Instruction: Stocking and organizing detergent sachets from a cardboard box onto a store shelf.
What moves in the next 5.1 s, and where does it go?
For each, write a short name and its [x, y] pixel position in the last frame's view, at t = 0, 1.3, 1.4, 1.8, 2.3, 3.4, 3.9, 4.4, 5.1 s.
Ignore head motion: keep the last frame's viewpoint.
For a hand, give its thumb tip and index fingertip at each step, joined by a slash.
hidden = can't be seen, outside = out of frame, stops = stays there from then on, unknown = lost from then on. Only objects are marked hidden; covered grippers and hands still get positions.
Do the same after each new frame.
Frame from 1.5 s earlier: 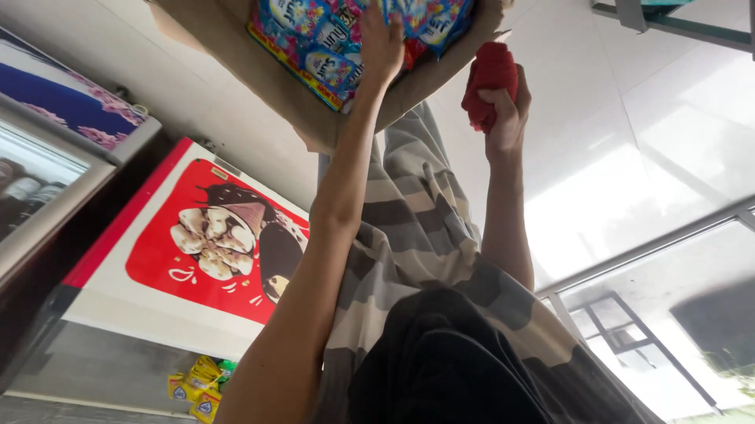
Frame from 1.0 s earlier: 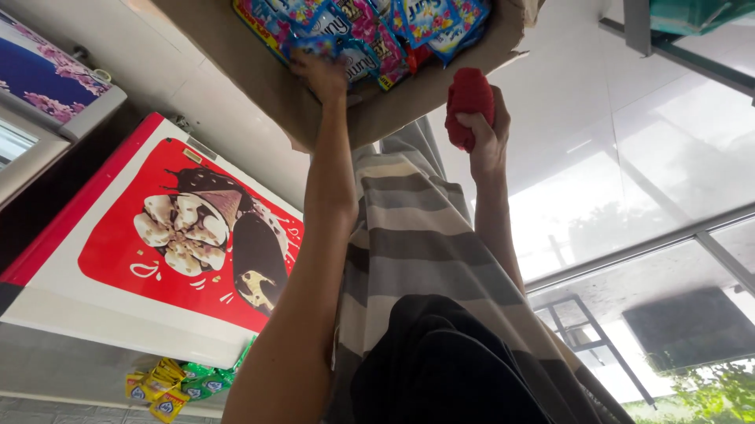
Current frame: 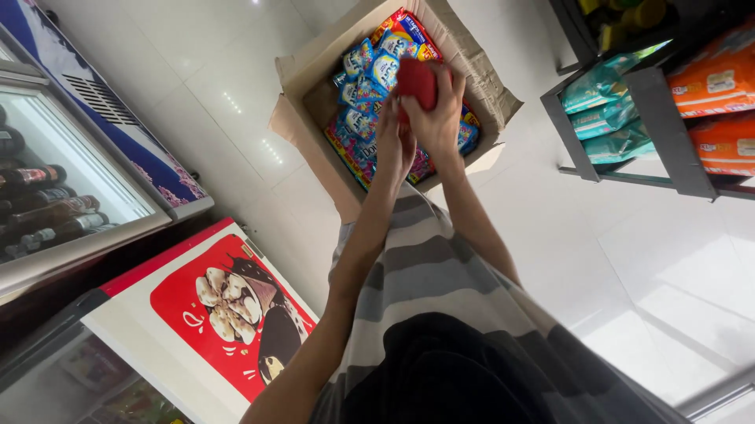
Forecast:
red cloth: [415, 87] [469, 49] [445, 61] [463, 54] [479, 135] [452, 105] [448, 93] [513, 37] [452, 143]
blue Surf sachet: [393, 108] [415, 67] [402, 51] [418, 80] [449, 124] hidden hidden hidden hidden
blue Surf sachet: hidden hidden hidden hidden hidden [431, 107] [454, 61] [460, 82] [434, 112]
left hand: [388, 103]/[399, 85] [414, 76]/[404, 27] [395, 46]/[395, 13] [405, 67]/[441, 60] [433, 109]/[437, 112] [419, 127]/[409, 107] [411, 72]/[436, 58] [440, 42]/[447, 10] [412, 97]/[435, 100]
right hand: [406, 101]/[424, 66] [467, 60]/[464, 22] [434, 91]/[440, 42] [438, 80]/[470, 38] [474, 143]/[484, 127] [447, 117]/[461, 88] [440, 108]/[458, 68] [502, 48]/[518, 9] [446, 148]/[458, 126]

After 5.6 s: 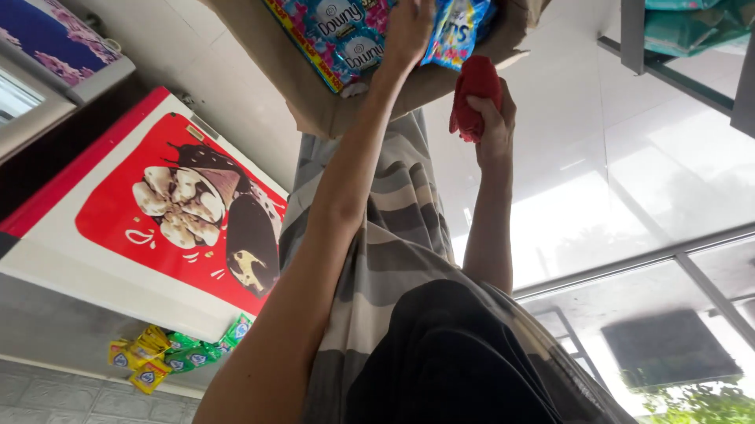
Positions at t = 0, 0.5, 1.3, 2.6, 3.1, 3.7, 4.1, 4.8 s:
red cloth: [475, 94] [443, 79] [448, 149] hidden [484, 79] [492, 79] [489, 76] [532, 8]
blue Surf sachet: hidden hidden hidden [398, 185] outside outside outside hidden
left hand: outside/[429, 6] [329, 5]/outside outside outside outside unknown
right hand: [472, 103]/[473, 78] [441, 88]/[441, 68] [417, 183]/[553, 30] unknown

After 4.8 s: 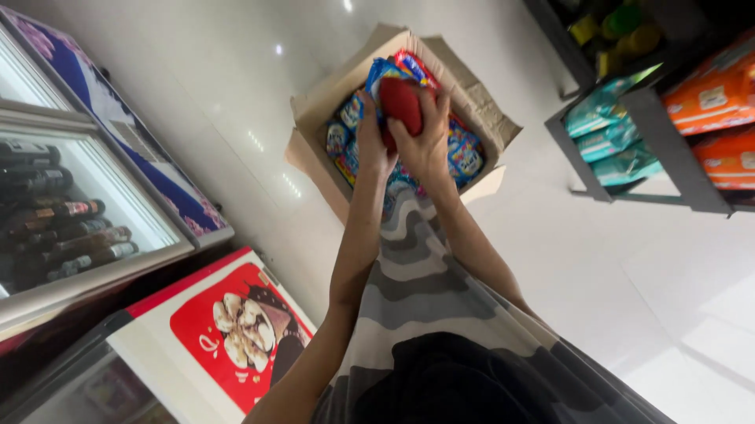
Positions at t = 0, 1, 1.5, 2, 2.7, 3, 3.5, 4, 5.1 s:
red cloth: [400, 107] [402, 102] [464, 158] [464, 175] [432, 98] [405, 73] [438, 33] [376, 80] [481, 88]
blue Surf sachet: [381, 82] [395, 146] [427, 164] [435, 137] hidden hidden hidden hidden hidden
blue Surf sachet: hidden hidden hidden hidden [409, 106] [382, 64] [365, 62] [373, 31] [420, 90]
left hand: [364, 99]/[395, 86] [379, 94]/[410, 78] [401, 134]/[408, 136] [388, 135]/[389, 142] [401, 111]/[409, 100] [375, 84]/[379, 51] [329, 58]/[345, 7] [347, 32]/[346, 22] [423, 106]/[420, 98]
right hand: [397, 114]/[420, 81] [393, 122]/[412, 87] [460, 164]/[460, 148] [460, 176]/[466, 173] [427, 107]/[448, 77] [401, 88]/[422, 50] [434, 36]/[442, 14] [368, 105]/[376, 52] [473, 86]/[492, 71]

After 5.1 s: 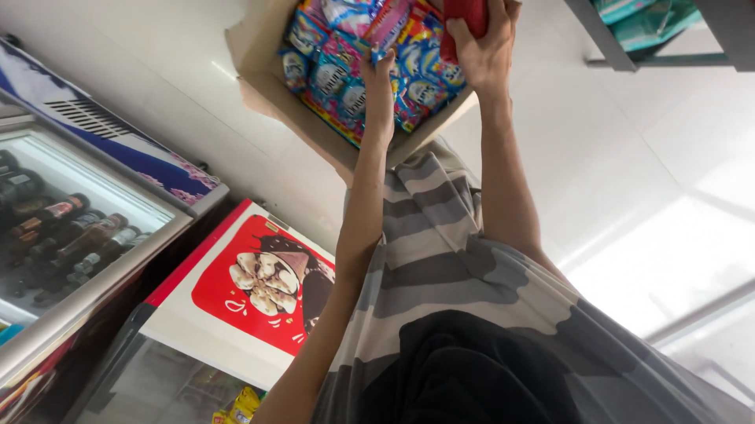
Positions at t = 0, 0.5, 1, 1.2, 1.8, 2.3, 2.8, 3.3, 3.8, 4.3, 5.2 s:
red cloth: [465, 21] [512, 84] [496, 79] [462, 35] outside [349, 11] outside outside outside outside [456, 56]
blue Surf sachet: hidden hidden hidden [389, 12] [325, 15] outside [351, 9] outside [326, 2] [371, 68] outside
right hand: [453, 22]/outside [506, 90]/[524, 67] [486, 84]/[501, 63] [451, 49]/[465, 12] [342, 31]/outside [351, 37]/outside [369, 15]/outside outside outside [376, 20]/outside [451, 58]/[464, 46]

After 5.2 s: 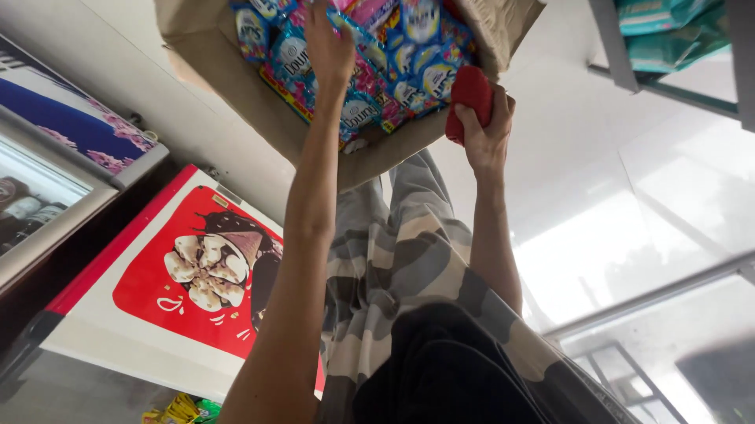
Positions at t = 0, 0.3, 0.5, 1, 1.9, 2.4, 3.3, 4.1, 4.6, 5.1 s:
red cloth: [468, 100] [451, 100] [448, 100] [396, 170] [537, 164] outside outside [493, 178] [503, 85] [452, 76]
blue Surf sachet: hidden hidden outside [346, 45] [348, 385] [273, 333] outside [347, 136] hidden hidden
left hand: [340, 33]/[332, 6] [368, 3]/[362, 7] outside [338, 76]/[404, 51] outside/[288, 303] [134, 353]/[166, 240] outside/[171, 374] [348, 126]/[346, 112] outside unknown
right hand: [460, 107]/[483, 84] [443, 105]/[465, 81] [437, 107]/[461, 79] [378, 193]/[418, 126] [530, 238]/[511, 59] outside outside [472, 197]/[518, 139] [492, 92]/[518, 63] [444, 78]/[467, 57]

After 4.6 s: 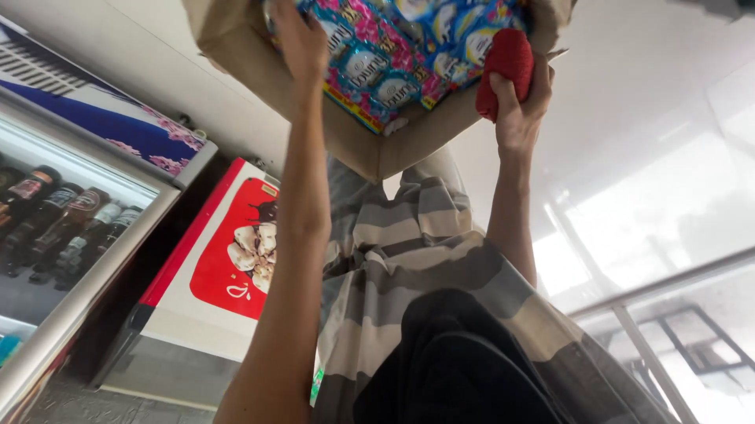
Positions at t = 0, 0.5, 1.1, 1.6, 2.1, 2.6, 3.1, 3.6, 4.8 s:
red cloth: [505, 71] [458, 69] [377, 68] [473, 89] [587, 144] [602, 185] [546, 195] [489, 177] [447, 97]
blue Surf sachet: hidden hidden [336, 18] [396, 36] [481, 61] [503, 122] [470, 181] [413, 118] [417, 50]
blue Surf sachet: [325, 46] [325, 46] [325, 46] [325, 46] [325, 46] [325, 46] [325, 46] [325, 46] [332, 17]
right hand: [494, 78]/[519, 49] [450, 71]/[472, 49] [356, 100]/[386, 16] [436, 124]/[510, 34] [521, 166]/[642, 98] [591, 213]/[619, 124] [529, 222]/[581, 153] [487, 192]/[478, 159] [442, 98]/[447, 82]

